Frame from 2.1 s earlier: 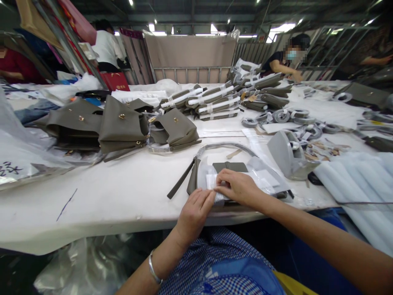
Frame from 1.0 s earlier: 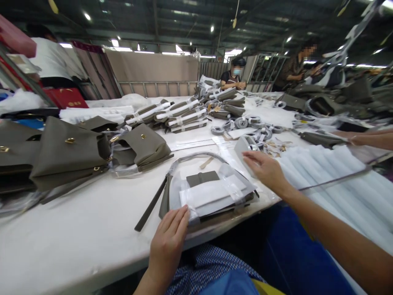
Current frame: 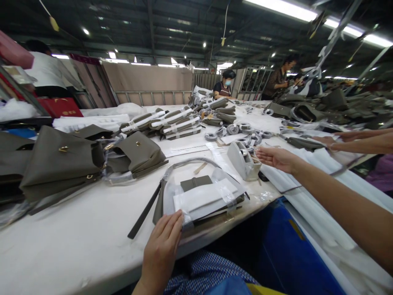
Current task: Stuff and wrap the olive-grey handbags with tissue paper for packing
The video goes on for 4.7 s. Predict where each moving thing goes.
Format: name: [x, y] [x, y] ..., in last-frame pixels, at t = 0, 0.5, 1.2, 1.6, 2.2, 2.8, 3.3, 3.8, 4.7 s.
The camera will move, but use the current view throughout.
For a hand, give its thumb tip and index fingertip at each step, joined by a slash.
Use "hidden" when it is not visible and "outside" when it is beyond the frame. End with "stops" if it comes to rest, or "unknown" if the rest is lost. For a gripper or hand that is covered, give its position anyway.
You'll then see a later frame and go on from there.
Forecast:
olive-grey handbag wrapped in tissue: [200, 193] [200, 193] [200, 193] [196, 197] [195, 195] [192, 197] [192, 197] [192, 194] [201, 194]
piece of clear tape: [253, 155] [262, 186] [251, 211] [195, 224] [180, 216] [182, 222] [180, 218] [183, 216] [182, 211]
left hand: [178, 228]/[184, 216] [177, 227]/[184, 215] [176, 229]/[183, 216] [179, 230]/[179, 206] [185, 238]/[177, 206] [186, 237]/[178, 207] [190, 244]/[176, 206] [187, 228]/[179, 212] [186, 224]/[180, 211]
right hand: [260, 148]/[258, 152] [264, 180]/[264, 182] [260, 216]/[253, 212] [205, 237]/[208, 229] [190, 228]/[189, 220] [197, 234]/[196, 235] [190, 225]/[192, 220] [197, 207]/[193, 213] [182, 204]/[181, 201]

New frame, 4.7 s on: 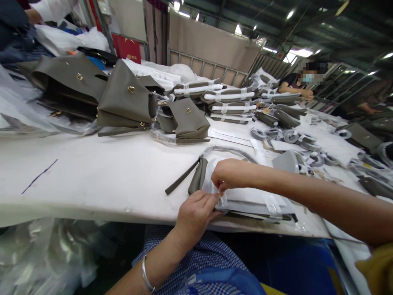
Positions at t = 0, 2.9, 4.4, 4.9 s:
small brown-backed protective strip: hidden hidden [327, 170] [386, 137]
left hand: [223, 212]/[220, 197] [199, 172]/[197, 164] unknown
right hand: [222, 190]/[220, 186] [273, 189]/[271, 176] [328, 171]/[330, 172] outside/[375, 139]

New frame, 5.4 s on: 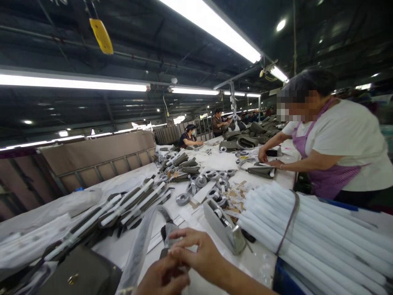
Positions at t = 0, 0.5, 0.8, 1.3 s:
small brown-backed protective strip: [206, 208] [192, 253] [198, 267] [209, 264]
right hand: [174, 248]/[170, 247] [186, 262]/[179, 245] [196, 248]/[196, 237] [207, 241]/[208, 239]

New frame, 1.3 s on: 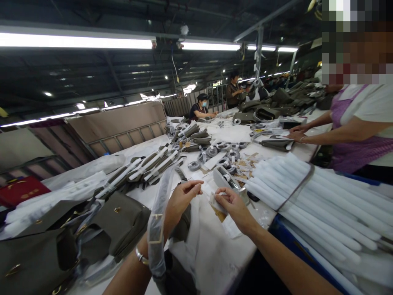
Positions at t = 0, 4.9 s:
small brown-backed protective strip: [217, 211] [145, 288]
left hand: [203, 184]/[205, 182] outside
right hand: [217, 195]/[217, 195] [161, 275]/[162, 271]

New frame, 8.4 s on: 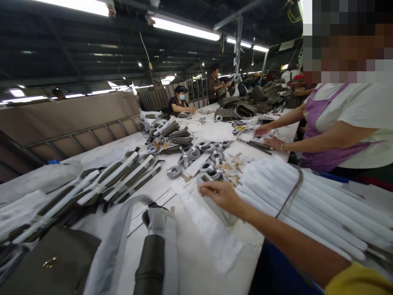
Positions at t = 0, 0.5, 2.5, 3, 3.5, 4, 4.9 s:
olive-grey handbag wrapped in tissue: hidden outside [76, 277] [75, 277] outside outside outside
small brown-backed protective strip: hidden hidden hidden hidden [172, 183] [152, 272] [142, 284]
right hand: [203, 191]/[198, 190] [208, 168]/[208, 166] unknown

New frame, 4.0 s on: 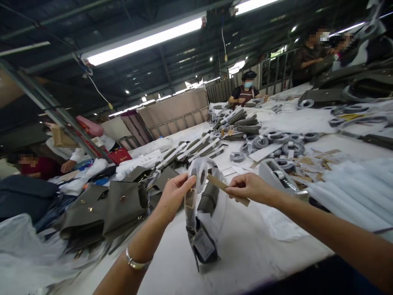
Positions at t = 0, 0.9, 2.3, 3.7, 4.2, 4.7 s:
olive-grey handbag wrapped in tissue: [206, 215] [208, 215] [203, 218] [220, 198] [220, 203] [219, 208]
small brown-backed protective strip: [227, 189] [221, 192] [206, 182] [206, 185] [206, 185] [213, 188]
left hand: [197, 177]/[201, 180] [201, 179]/[204, 180] [206, 182]/[185, 163] [204, 197]/[205, 177] unknown
right hand: [225, 191]/[230, 195] [221, 194]/[224, 197] [217, 184]/[212, 188] [207, 186]/[213, 194] [211, 187]/[210, 192] [224, 192]/[227, 193]

